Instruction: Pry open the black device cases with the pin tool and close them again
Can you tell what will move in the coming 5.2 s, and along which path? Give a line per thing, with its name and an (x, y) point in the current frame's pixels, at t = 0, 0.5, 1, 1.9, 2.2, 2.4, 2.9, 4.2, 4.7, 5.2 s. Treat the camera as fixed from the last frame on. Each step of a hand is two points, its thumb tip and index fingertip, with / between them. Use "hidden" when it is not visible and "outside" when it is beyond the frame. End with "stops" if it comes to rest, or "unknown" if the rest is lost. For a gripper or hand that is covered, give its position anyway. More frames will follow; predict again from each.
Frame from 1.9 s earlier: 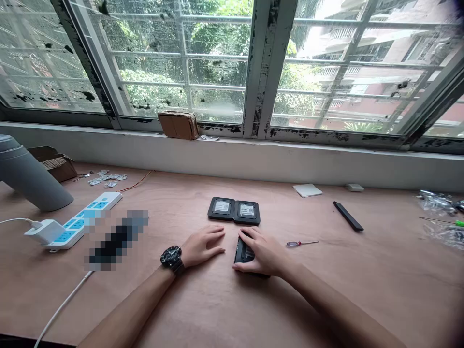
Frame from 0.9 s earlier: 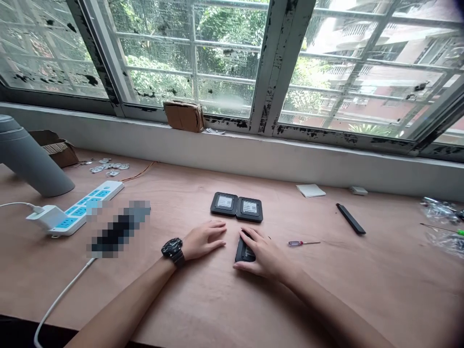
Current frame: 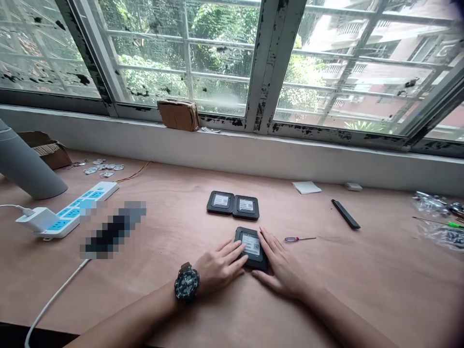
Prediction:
small red-handled pin tool: (297, 239) (297, 239) (297, 239) (291, 224) (273, 224) (270, 225) (267, 228) (246, 222) (274, 220) (291, 231)
left hand: (243, 271)/(250, 258) (239, 266)/(247, 258) (235, 261)/(247, 258) (240, 266)/(247, 239) (238, 267)/(246, 237) (237, 262)/(244, 236) (233, 250)/(242, 235) (233, 251)/(240, 245) (234, 248)/(242, 239) (233, 262)/(248, 252)
right hand: (256, 272)/(258, 233) (256, 271)/(256, 234) (269, 250)/(260, 231) (298, 219)/(286, 212) (277, 219)/(271, 216) (275, 222)/(268, 219) (273, 222)/(264, 218) (248, 218)/(247, 219) (280, 210)/(277, 210) (281, 231)/(284, 234)

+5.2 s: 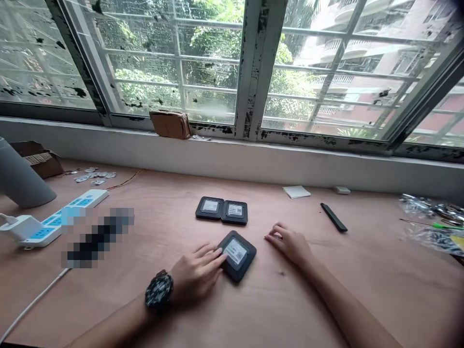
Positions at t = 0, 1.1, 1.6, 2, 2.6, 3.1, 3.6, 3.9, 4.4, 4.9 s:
black device case: (236, 255) (171, 223) (185, 204) (198, 203) (212, 205) stops
black device case: (210, 208) (210, 208) (210, 208) (221, 207) (235, 210) stops
black device case: (235, 212) (235, 211) (245, 234) (245, 258) stops
small red-handled pin tool: (276, 235) (283, 239) (283, 239) (283, 239) (283, 239) (283, 239) (277, 238) (273, 237) (264, 225) (274, 219)
left hand: (218, 268)/(233, 257) (183, 236)/(189, 222) (200, 218)/(200, 199) (210, 218)/(214, 206) (224, 222)/(228, 209) (222, 220)/(227, 211) (239, 284)/(248, 251) (242, 290)/(252, 254) stops
right hand: (268, 236)/(272, 239) (233, 223)/(236, 208) (249, 249)/(248, 231) (251, 280)/(247, 257) (248, 281)/(245, 257) (247, 277)/(244, 253) (275, 240)/(271, 231) (275, 238)/(273, 238) (263, 229)/(260, 228) (273, 223)/(268, 218)

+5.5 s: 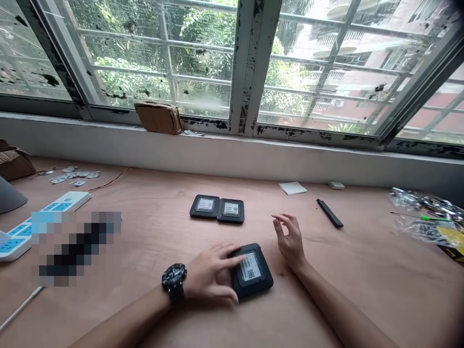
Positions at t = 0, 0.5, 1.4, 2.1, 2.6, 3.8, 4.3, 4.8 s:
small red-handled pin tool: (279, 218) (271, 240) (263, 241) (264, 242) (263, 241) (262, 245) (244, 240) (245, 242)
left hand: (236, 304)/(247, 256) (236, 311)/(249, 263) (227, 303)/(239, 255) (227, 293)/(237, 250) (234, 292)/(241, 251) (235, 298)/(241, 251) (230, 303)/(235, 245) (230, 301)/(234, 246)
right hand: (277, 222)/(273, 217) (281, 236)/(275, 233) (271, 235)/(261, 222) (269, 236)/(264, 233) (265, 241)/(262, 240) (268, 239)/(262, 234) (255, 232)/(249, 228) (254, 237)/(249, 233)

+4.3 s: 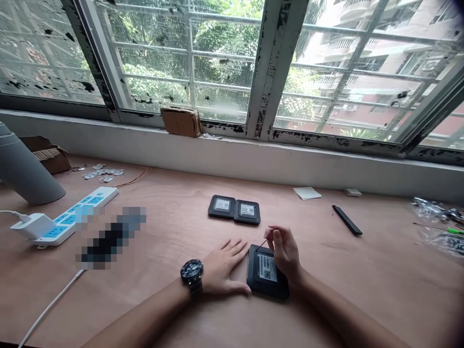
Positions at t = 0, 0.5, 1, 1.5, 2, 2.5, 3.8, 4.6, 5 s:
black device case: (268, 272) (267, 271) (267, 270) (266, 270) (266, 270) (266, 270) (261, 264) (261, 260) (241, 256)
black case lid: hidden hidden hidden hidden hidden hidden (260, 261) (260, 257) (280, 246)
small red-handled pin tool: (266, 240) (266, 241) (266, 241) (264, 239) (264, 237) (293, 235) (303, 242) stops
right hand: (274, 233)/(268, 229) (273, 238)/(268, 233) (272, 238)/(264, 224) (270, 231)/(259, 225) (268, 231)/(260, 223) (292, 235)/(288, 235) (251, 243)/(263, 243) (251, 241)/(264, 242) (276, 234)/(281, 233)

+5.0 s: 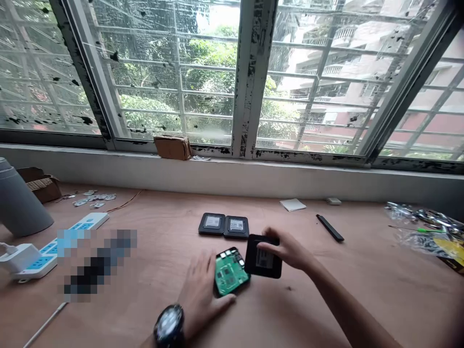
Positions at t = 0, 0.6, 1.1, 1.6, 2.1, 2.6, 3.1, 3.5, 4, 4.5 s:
black device case: (231, 272) (216, 274) (216, 272) (217, 271) (232, 275) stops
black case lid: (264, 256) (283, 320) (284, 331) (273, 285) (271, 283) (266, 277) (267, 274) (267, 273) (267, 274) (269, 288)
left hand: (233, 299)/(219, 252) (216, 307)/(220, 253) (220, 299)/(220, 254) (221, 299)/(220, 254) (235, 312)/(234, 253) (214, 310)/(218, 248) (216, 310)/(219, 247) (215, 308)/(219, 248) stops
right hand: (260, 245)/(266, 244) (285, 276)/(285, 288) (277, 341)/(261, 303) (286, 269)/(278, 252) (286, 314)/(273, 257) (286, 306)/(276, 252) (285, 303)/(275, 251) (286, 304)/(276, 250) (282, 302)/(273, 253) (289, 321)/(281, 272)

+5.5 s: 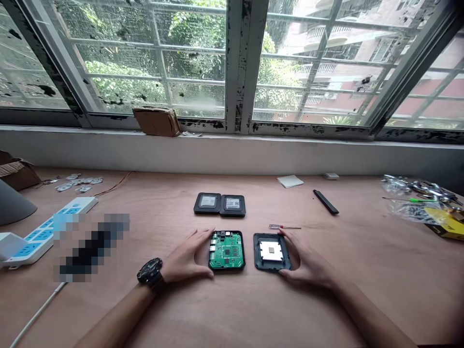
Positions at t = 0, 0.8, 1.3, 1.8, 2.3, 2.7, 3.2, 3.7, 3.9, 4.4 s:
black device case: (227, 250) (236, 254) (236, 252) (236, 251) (237, 252) (237, 255) stops
black case lid: (272, 251) (236, 251) (235, 250) (235, 249) (236, 250) (236, 253) stops
left hand: (214, 278)/(215, 227) (213, 268)/(214, 229) (210, 272)/(214, 231) (210, 271)/(215, 232) (211, 268)/(215, 231) (211, 265)/(215, 231) stops
right hand: (283, 271)/(280, 228) (226, 280)/(220, 238) (223, 279)/(220, 237) (223, 276)/(220, 235) (224, 278)/(220, 237) (224, 280)/(219, 241) (224, 280)/(219, 242) (226, 282)/(217, 241) (231, 283)/(224, 233) (231, 272)/(226, 237)

